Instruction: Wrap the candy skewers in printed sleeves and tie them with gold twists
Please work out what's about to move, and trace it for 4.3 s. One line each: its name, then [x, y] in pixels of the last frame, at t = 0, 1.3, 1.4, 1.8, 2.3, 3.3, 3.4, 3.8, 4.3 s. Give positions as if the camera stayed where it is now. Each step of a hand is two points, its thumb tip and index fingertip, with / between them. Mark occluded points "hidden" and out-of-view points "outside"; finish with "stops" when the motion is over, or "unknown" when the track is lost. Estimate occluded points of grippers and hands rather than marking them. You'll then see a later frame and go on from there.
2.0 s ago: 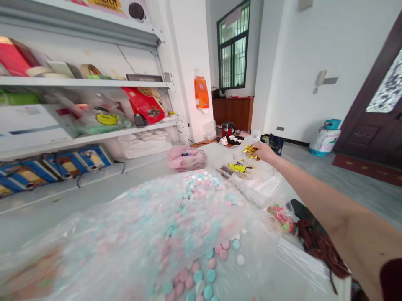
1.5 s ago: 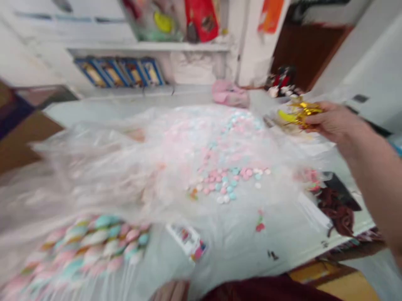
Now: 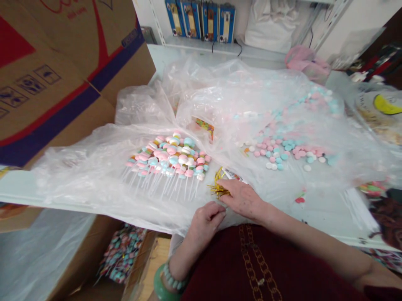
stack of printed sleeves: [233, 176] [235, 177] [236, 177] [236, 180] [232, 187] [235, 180] [237, 181] stops
printed clear sleeve: hidden hidden hidden hidden hidden [191, 219] [188, 217] [176, 216] [174, 200]
left hand: [223, 213]/[226, 218] [229, 198]/[233, 187] [226, 194]/[229, 188] [240, 183]/[237, 181] [235, 182]/[237, 179] [192, 201]/[193, 208] [187, 204]/[189, 205] [176, 207]/[180, 210] [167, 190]/[168, 196]
right hand: [223, 195]/[219, 191] [241, 179]/[241, 175] [243, 179]/[244, 176] [241, 182]/[240, 178] [236, 187]/[238, 192] [236, 186]/[236, 190] [245, 183]/[245, 180] [191, 189]/[195, 197] [219, 199]/[226, 208]

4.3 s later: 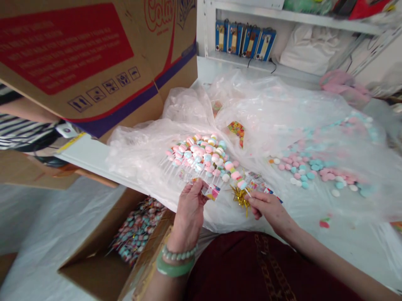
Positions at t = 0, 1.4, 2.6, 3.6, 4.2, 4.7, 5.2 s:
printed clear sleeve: [207, 189] [221, 183] [222, 177] stops
pastel marshmallow candy skewer: [235, 174] [238, 198] [234, 190] [234, 188] [229, 187] stops
left hand: [203, 178]/[202, 184] [222, 176]/[222, 177] [227, 176]/[227, 174] [227, 177]/[225, 172] [224, 173]/[224, 172] [226, 175]/[228, 175] [221, 171]/[223, 171]
right hand: [247, 198]/[251, 209] [260, 220]/[257, 224] [251, 212]/[249, 212] [247, 204]/[246, 204] [245, 202]/[244, 211] [244, 199]/[246, 205] [242, 201]/[242, 205]

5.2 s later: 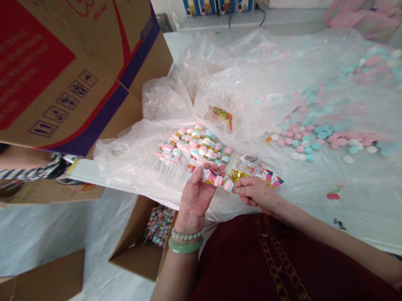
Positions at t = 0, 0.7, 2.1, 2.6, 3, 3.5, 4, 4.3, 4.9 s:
printed clear sleeve: [207, 175] [210, 172] [214, 164] [216, 163] [217, 161] [219, 163] [221, 166] [223, 166] [220, 164]
pastel marshmallow candy skewer: [219, 181] [224, 178] [227, 174] [230, 171] [228, 171] [231, 171] [229, 174] [228, 174] [229, 170]
left hand: [205, 166]/[208, 165] [208, 162]/[216, 166] [211, 152]/[215, 151] [214, 151]/[219, 152] [214, 151]/[220, 152] [218, 154]/[223, 157] [221, 157]/[225, 159] [219, 156]/[223, 155] [219, 156]/[222, 155]
right hand: [235, 191]/[235, 195] [240, 189]/[242, 194] [241, 190]/[246, 193] [251, 182]/[249, 193] [246, 184]/[247, 194] [243, 185]/[245, 188] [241, 192]/[243, 191] [240, 194]/[240, 191] [243, 187]/[244, 187]

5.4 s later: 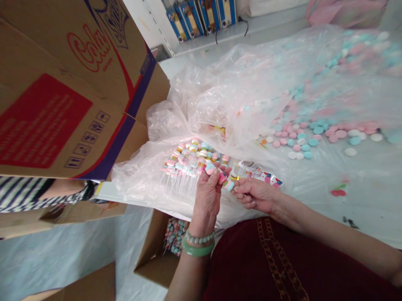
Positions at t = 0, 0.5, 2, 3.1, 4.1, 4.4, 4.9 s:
printed clear sleeve: [215, 173] [214, 174] [217, 174] [219, 175] [220, 173] [217, 178] [211, 189]
pastel marshmallow candy skewer: [222, 179] [221, 177] [222, 176] [222, 177] [221, 174] [217, 178] [211, 189]
left hand: [219, 169]/[217, 165] [208, 165]/[210, 163] [217, 166]/[221, 166] [211, 165]/[214, 163] [218, 165]/[220, 166] [218, 173]/[219, 172] [234, 200]/[234, 200]
right hand: [236, 195]/[240, 193] [237, 186]/[238, 191] [236, 182]/[239, 188] [235, 184]/[227, 184] [230, 182]/[231, 186] [236, 190]/[238, 196] [237, 202]/[226, 200]

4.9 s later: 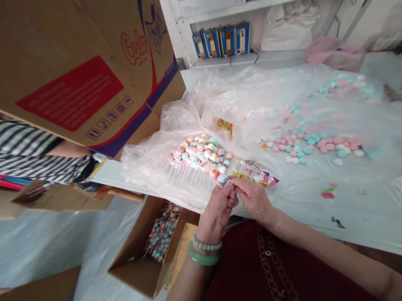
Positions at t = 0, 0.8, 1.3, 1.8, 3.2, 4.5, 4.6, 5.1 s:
printed clear sleeve: [215, 172] [202, 204] [231, 182] [221, 180] [224, 176] [227, 161] [225, 160] [235, 165]
pastel marshmallow candy skewer: [215, 172] [204, 204] [231, 183] [221, 181] [224, 176] [227, 163] [225, 161] [235, 166]
single gold twist tie: hidden hidden hidden hidden hidden [249, 169] [248, 169] [245, 178]
left hand: [236, 182]/[235, 185] [225, 206]/[229, 196] [232, 201]/[237, 212] [221, 193]/[222, 200] [226, 189]/[227, 191] [230, 173]/[230, 177] [230, 173]/[229, 177] [237, 180]/[234, 185]
right hand: [237, 188]/[228, 186] [224, 210]/[227, 218] [222, 197]/[225, 195] [255, 182]/[252, 186] [248, 173]/[248, 176] [252, 166]/[252, 164] [251, 166]/[252, 165] [251, 181]/[250, 179]

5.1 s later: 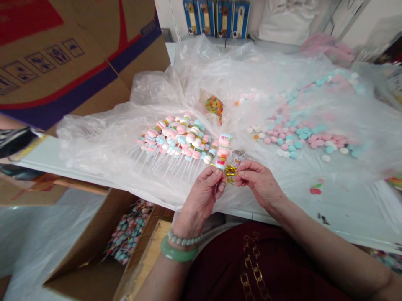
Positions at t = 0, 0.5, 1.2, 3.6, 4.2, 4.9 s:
printed clear sleeve: [223, 152] [223, 156] [234, 160] hidden hidden hidden
pastel marshmallow candy skewer: [222, 154] [223, 158] [233, 162] hidden hidden hidden
printed clear sleeve: hidden hidden hidden [251, 163] [261, 155] [191, 187]
left hand: [224, 171]/[220, 177] [226, 175]/[223, 181] [233, 176]/[226, 188] [138, 214]/[135, 204] [245, 190]/[247, 191] [195, 178]/[195, 180]
right hand: [240, 173]/[240, 171] [238, 183]/[239, 185] [235, 179]/[230, 174] [258, 164]/[255, 166] [270, 156]/[267, 159] [208, 176]/[208, 183]

